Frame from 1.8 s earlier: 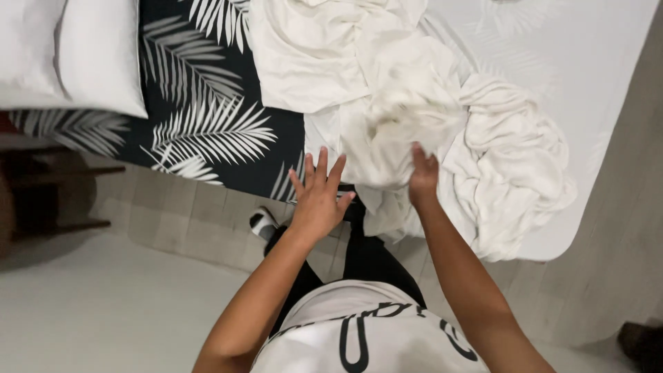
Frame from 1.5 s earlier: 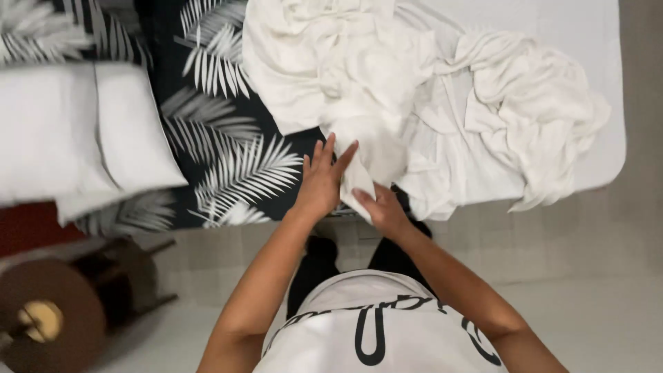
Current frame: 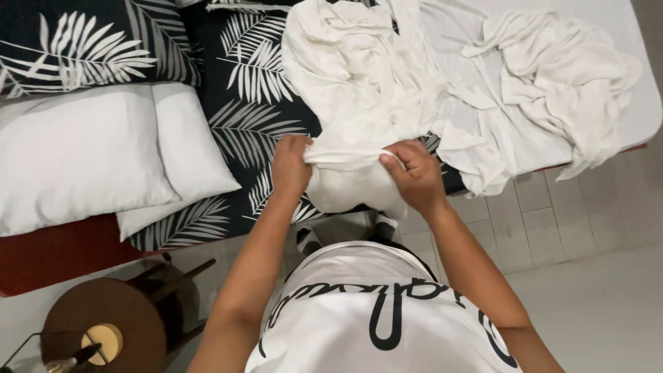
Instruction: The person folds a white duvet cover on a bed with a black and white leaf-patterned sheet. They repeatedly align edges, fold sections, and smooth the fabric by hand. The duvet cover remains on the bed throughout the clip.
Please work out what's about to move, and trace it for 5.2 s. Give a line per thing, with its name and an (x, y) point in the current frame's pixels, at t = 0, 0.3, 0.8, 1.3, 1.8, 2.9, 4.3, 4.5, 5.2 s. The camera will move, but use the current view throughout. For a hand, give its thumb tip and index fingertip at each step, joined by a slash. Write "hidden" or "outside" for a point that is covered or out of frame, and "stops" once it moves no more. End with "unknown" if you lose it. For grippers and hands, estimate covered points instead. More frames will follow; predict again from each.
white duvet cover: (357, 104) (355, 113) (367, 133) (371, 155) (334, 146) (343, 175) (341, 176) (341, 169) (334, 144)
left hand: (303, 160)/(310, 142) (284, 156)/(289, 141) (258, 182)/(258, 181) (199, 187)/(192, 178) (298, 149)/(291, 146) (256, 173)/(258, 165) (140, 161)/(140, 159) (303, 172)/(287, 141) (257, 126)/(258, 118)
right hand: (381, 156)/(384, 155) (398, 145)/(397, 147) (453, 182)/(453, 183) (565, 102)/(564, 104) (341, 171)/(343, 145) (411, 154)/(414, 155) (427, 163)/(424, 157) (387, 170)/(376, 163) (363, 156)/(367, 155)

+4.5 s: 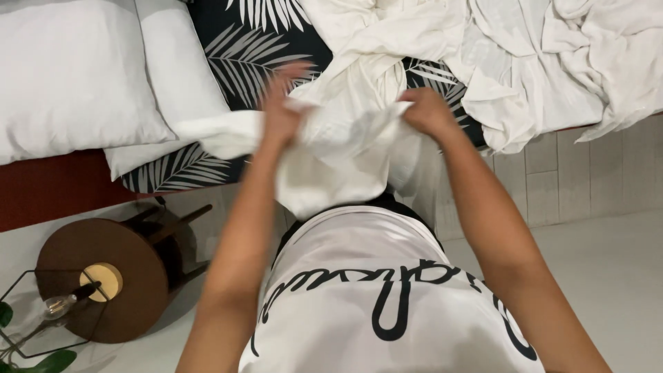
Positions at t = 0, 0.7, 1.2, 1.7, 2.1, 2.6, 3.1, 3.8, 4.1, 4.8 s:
white duvet cover: (357, 109) (356, 75) (355, 75) (359, 51) (359, 45) (343, 75) (342, 86) (327, 95) (347, 110) (355, 88)
left hand: (316, 107)/(300, 68) (267, 45)/(268, 33) (310, 87)/(290, 39) (337, 85)/(329, 85) (340, 98)/(330, 89) (271, 74)/(268, 80) (269, 71)/(265, 65) (164, 39)/(165, 57) (220, 52)/(217, 52) (334, 114)/(331, 118)
right hand: (410, 114)/(398, 105) (388, 93)/(392, 93) (383, 94)/(383, 93) (354, 119)/(359, 116) (359, 83)/(359, 84) (346, 112)/(347, 115) (363, 105)/(368, 109) (425, 93)/(436, 100) (415, 90)/(418, 90) (382, 111)/(393, 114)

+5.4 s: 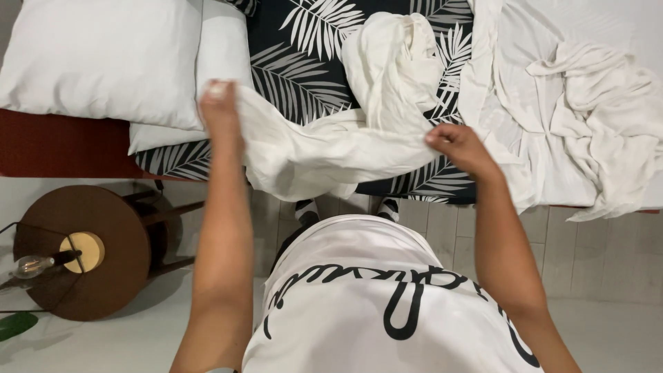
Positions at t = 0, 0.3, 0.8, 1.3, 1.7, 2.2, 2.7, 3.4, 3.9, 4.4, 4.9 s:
white duvet cover: (357, 140) (361, 112) (362, 140) (365, 138) (368, 148) (360, 157) (358, 171) (382, 165) (365, 169) (352, 170) (362, 179)
left hand: (233, 82)/(233, 86) (379, 150)/(364, 148) (285, 110)/(287, 117) (335, 111)/(326, 117) (366, 131)/(354, 145) (212, 83)/(213, 100) (377, 122)/(371, 123) (378, 152)/(380, 135) (382, 108)/(370, 104) (369, 77)/(366, 100) (386, 127)/(392, 120)
right hand: (427, 139)/(429, 144) (372, 142)/(370, 145) (426, 138)/(439, 146) (405, 146)/(406, 147) (406, 144)/(414, 141) (471, 140)/(475, 143) (396, 129)/(401, 127) (500, 105)/(495, 102) (444, 97)/(445, 87) (394, 192)/(374, 195) (406, 124)/(402, 118)

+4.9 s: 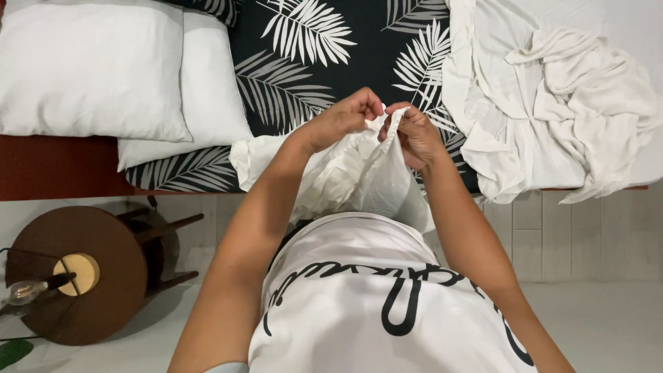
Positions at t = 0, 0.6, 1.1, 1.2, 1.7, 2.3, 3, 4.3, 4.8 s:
white duvet cover: (352, 176) (360, 174) (360, 176) (360, 176) (364, 178) (360, 164) (360, 158) (350, 172) (349, 171)
left hand: (373, 122)/(378, 114) (381, 119)/(390, 106) (383, 113)/(388, 104) (384, 113)/(384, 101) (384, 112)/(375, 107) (354, 151)/(361, 145) (306, 120)/(300, 124) (353, 122)/(349, 119) (355, 128)/(353, 124)
right hand: (393, 117)/(389, 112) (386, 123)/(387, 115) (381, 122)/(384, 115) (381, 120)/(384, 111) (385, 112)/(390, 111) (397, 90)/(406, 86) (437, 82)/(445, 81) (367, 138)/(361, 118) (372, 119)/(376, 121)

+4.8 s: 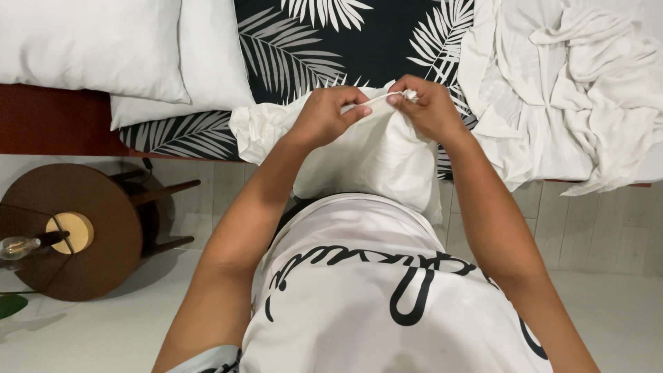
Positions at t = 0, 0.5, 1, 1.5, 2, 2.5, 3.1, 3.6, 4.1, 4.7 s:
white duvet cover: (357, 155) (363, 151) (367, 152) (375, 149) (381, 149) (379, 153) (366, 158) (367, 157) (378, 151) (421, 117)
left hand: (368, 109)/(365, 105) (346, 113)/(359, 105) (347, 90)/(353, 85) (315, 119)/(324, 112) (348, 152)/(341, 147) (316, 101)/(308, 88) (374, 123)/(379, 121) (374, 99)/(372, 96) (325, 98)/(333, 88) (139, 37)/(126, 14)
right hand: (386, 100)/(390, 103) (412, 88)/(411, 87) (409, 101)/(411, 98) (449, 86)/(451, 87) (466, 94)/(468, 90) (478, 102)/(477, 114) (400, 123)/(399, 121) (402, 135)/(408, 131) (432, 121)/(435, 115) outside/(662, 89)

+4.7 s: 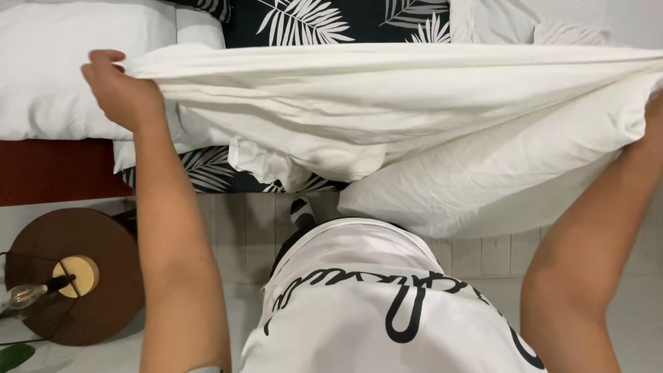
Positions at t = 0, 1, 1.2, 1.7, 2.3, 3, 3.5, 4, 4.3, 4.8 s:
white duvet cover: (404, 124) (381, 168) (382, 165) (382, 162) (383, 164) (385, 167) (372, 162) (373, 169) (360, 176) (394, 155)
left hand: (132, 79)/(119, 60) (384, 157)/(389, 150) (375, 169)/(374, 157) (365, 153)/(360, 134) (350, 149)/(349, 144) (338, 127)/(333, 123) (305, 116)/(293, 112) (370, 135)/(363, 133) (383, 156)/(375, 149) (293, 166)/(287, 149)
right hand: (641, 74)/(636, 74) (431, 135)/(438, 133) (442, 133)/(450, 131) (458, 129)/(464, 130) (461, 131)/(468, 132) (463, 140)/(470, 137) (461, 121)/(467, 122) (418, 149)/(429, 131) (393, 154)/(399, 156) (517, 99)/(518, 104)

